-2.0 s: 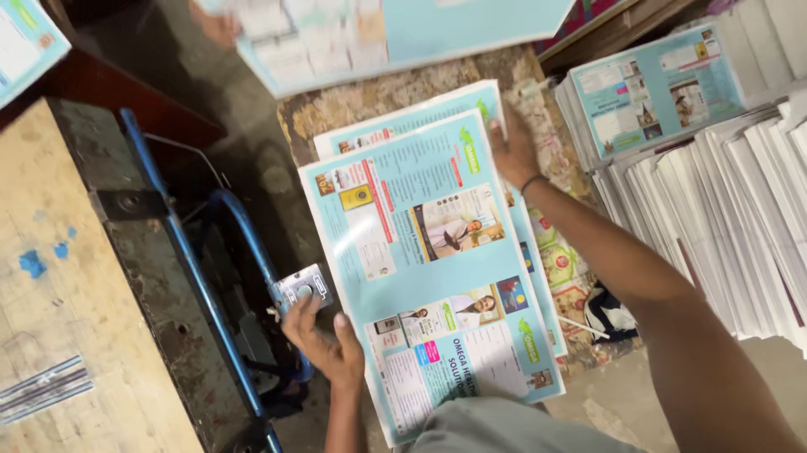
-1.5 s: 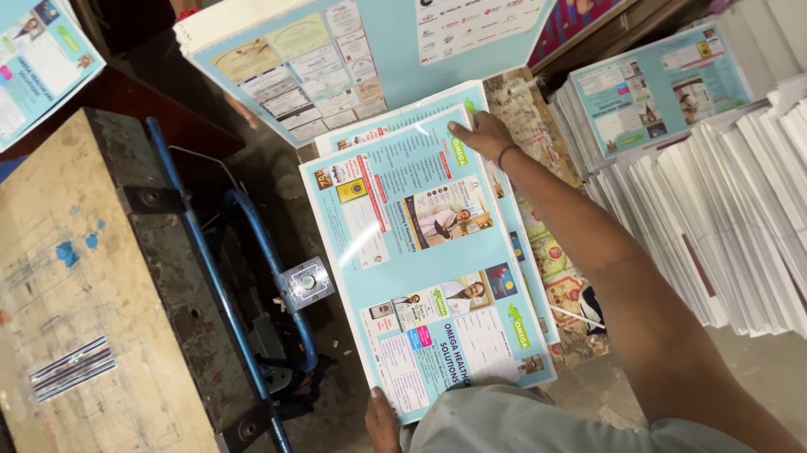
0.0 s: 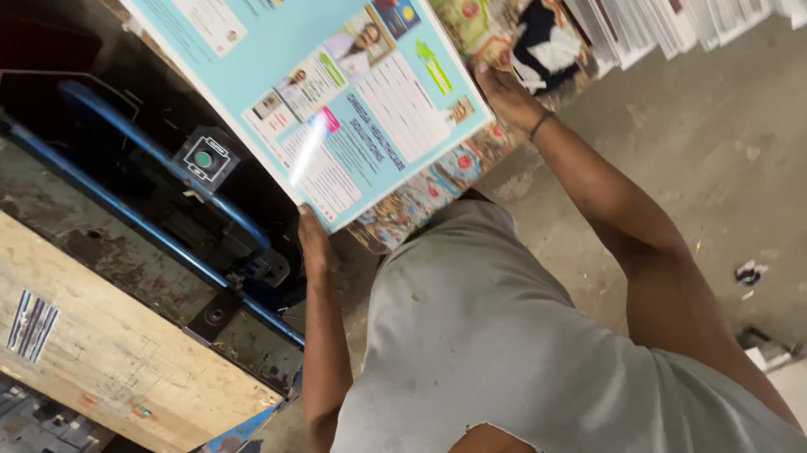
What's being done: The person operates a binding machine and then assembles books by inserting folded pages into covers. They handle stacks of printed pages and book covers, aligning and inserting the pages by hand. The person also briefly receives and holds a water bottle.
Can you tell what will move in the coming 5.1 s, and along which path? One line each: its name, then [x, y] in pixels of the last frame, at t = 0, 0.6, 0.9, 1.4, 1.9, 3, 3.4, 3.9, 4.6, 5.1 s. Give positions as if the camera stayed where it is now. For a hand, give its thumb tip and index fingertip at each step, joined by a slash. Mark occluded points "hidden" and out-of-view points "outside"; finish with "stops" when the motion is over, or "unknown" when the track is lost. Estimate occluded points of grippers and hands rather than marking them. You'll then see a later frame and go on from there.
stack of light-blue printed covers: [315, 69] [297, 36] [305, 24] [312, 42] [312, 42] [317, 14] [300, 36] stops
left hand: [301, 207]/[315, 194] [302, 191]/[311, 197] [282, 188]/[315, 160] [96, 55]/[140, 33] outside [299, 187]/[318, 161] [291, 184]/[276, 164] [354, 171]/[343, 157] [352, 170]/[342, 156] [309, 151]/[303, 114]
right hand: [475, 68]/[461, 84] [474, 57]/[464, 51] [463, 66]/[454, 56] outside outside [483, 38]/[466, 44] [451, 73]/[434, 40] outside/[572, 436] outside/[514, 440] [489, 184]/[497, 168]

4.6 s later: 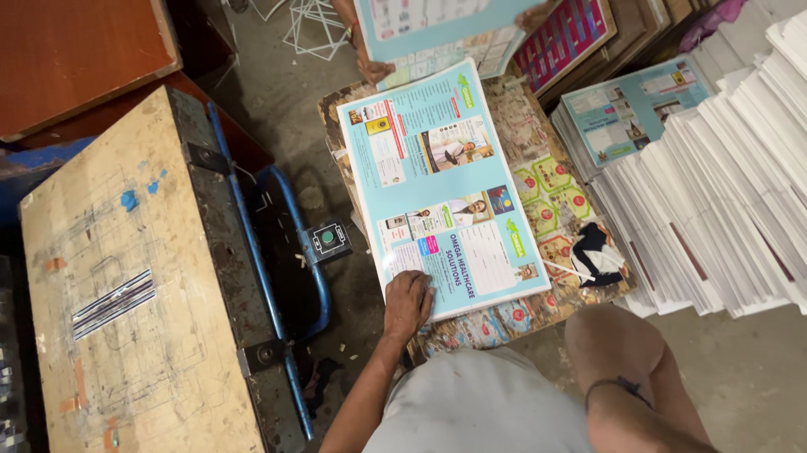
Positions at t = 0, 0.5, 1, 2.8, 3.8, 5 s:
thick stack of light-blue printed covers: [444, 31] [444, 31] [467, 117] [437, 204] [430, 210] [435, 234]
left hand: [431, 291]/[428, 277] [412, 261]/[413, 241] [497, 247]/[493, 223] [252, 268]/[231, 245] [270, 287]/[273, 253] [439, 102]/[413, 115]
right hand: [578, 449]/[580, 408] [569, 283]/[578, 271] [614, 113]/[595, 88] [678, 103]/[656, 93] [601, 159]/[603, 73] [528, 305]/[533, 301]

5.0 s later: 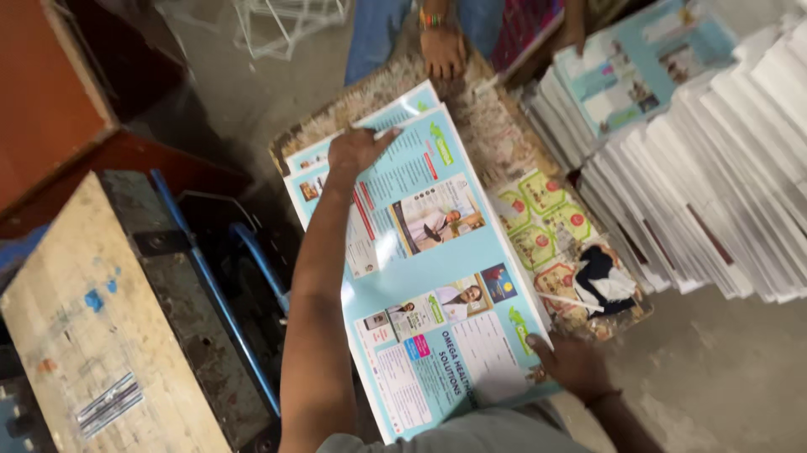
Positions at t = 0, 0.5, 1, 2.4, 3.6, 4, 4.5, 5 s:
thick stack of light-blue printed covers: [422, 271] [427, 276] [420, 278] [375, 248] [393, 244] [435, 253] [354, 255] [402, 255]
left hand: [400, 128]/[377, 140] [407, 133]/[383, 145] [426, 113]/[416, 118] [461, 214]/[418, 197] [483, 258]/[477, 251] [560, 211]/[554, 217] [453, 231]/[420, 235] [465, 261]/[460, 263]
right hand: [532, 337]/[537, 328] [433, 124]/[437, 93] [441, 116]/[457, 117] [428, 130]/[411, 162] [442, 173]/[414, 141] [452, 138]/[431, 103] [432, 123]/[394, 150] [433, 155]/[413, 118]

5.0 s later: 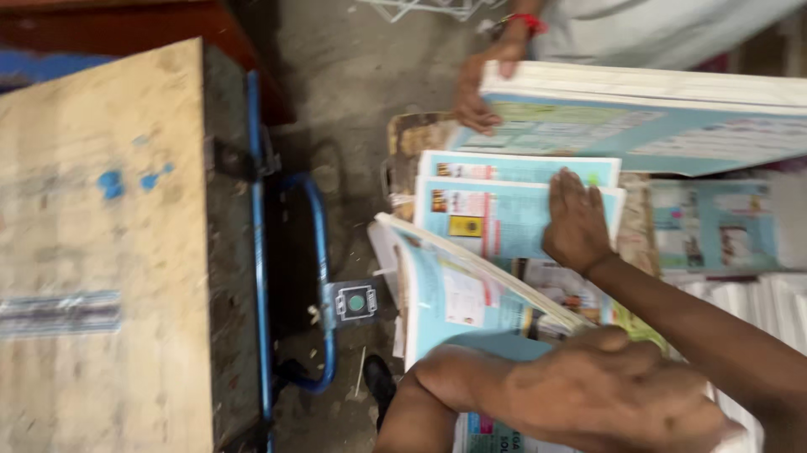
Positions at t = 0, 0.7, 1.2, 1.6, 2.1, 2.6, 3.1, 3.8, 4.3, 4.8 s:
thick stack of light-blue printed covers: [504, 321] [512, 336] [484, 338] [480, 329] [479, 320] [489, 302] [493, 300] [484, 287] [487, 309] [487, 296]
left hand: [670, 416]/[655, 410] [596, 444]/[541, 435] [432, 430]/[439, 434] [428, 377]/[408, 344] [366, 435]/[372, 437] [396, 440]/[372, 429] outside/[380, 413] outside/[425, 440] outside/[407, 419] [309, 426]/[331, 378]
right hand: [553, 222]/[557, 178] [578, 320]/[558, 243] [587, 162]/[584, 147] [574, 181]/[588, 163] [566, 185]/[571, 183] [573, 155]/[586, 141] [640, 119]/[573, 131] [479, 128]/[494, 139] [464, 152]/[477, 161] [682, 355]/[634, 314]

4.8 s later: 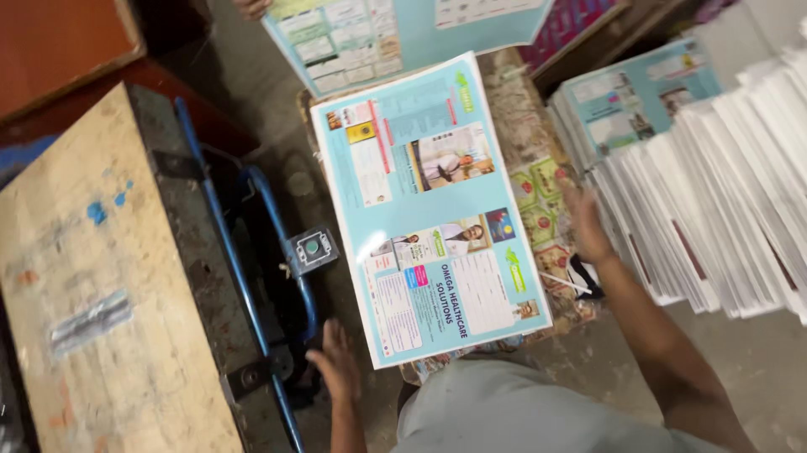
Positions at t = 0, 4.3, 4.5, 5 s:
clear water bottle with red cap: hidden [661, 435] [667, 433] outside
right hand: [592, 193]/[557, 181] [625, 411]/outside [630, 409]/outside [556, 440]/outside

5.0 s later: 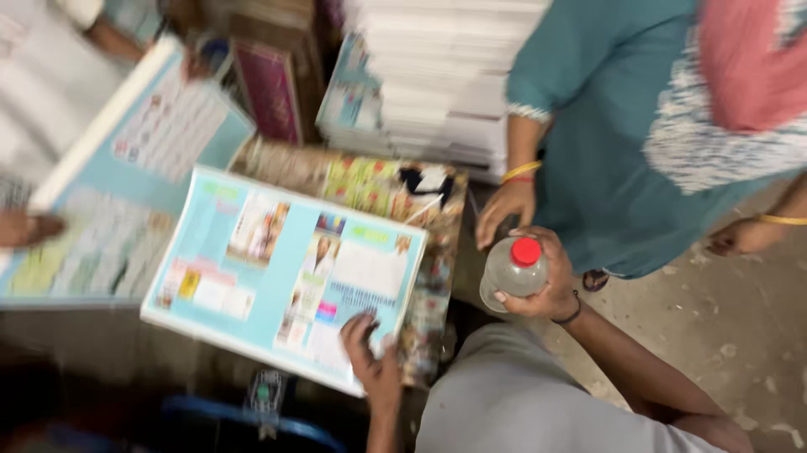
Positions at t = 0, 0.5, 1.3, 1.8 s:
clear water bottle with red cap: [517, 271] [476, 316] outside outside
left hand: [389, 338]/[369, 319] [477, 331]/[472, 297] outside outside
right hand: [496, 291]/[527, 238] [479, 341]/[457, 306] [514, 443]/[440, 433] outside

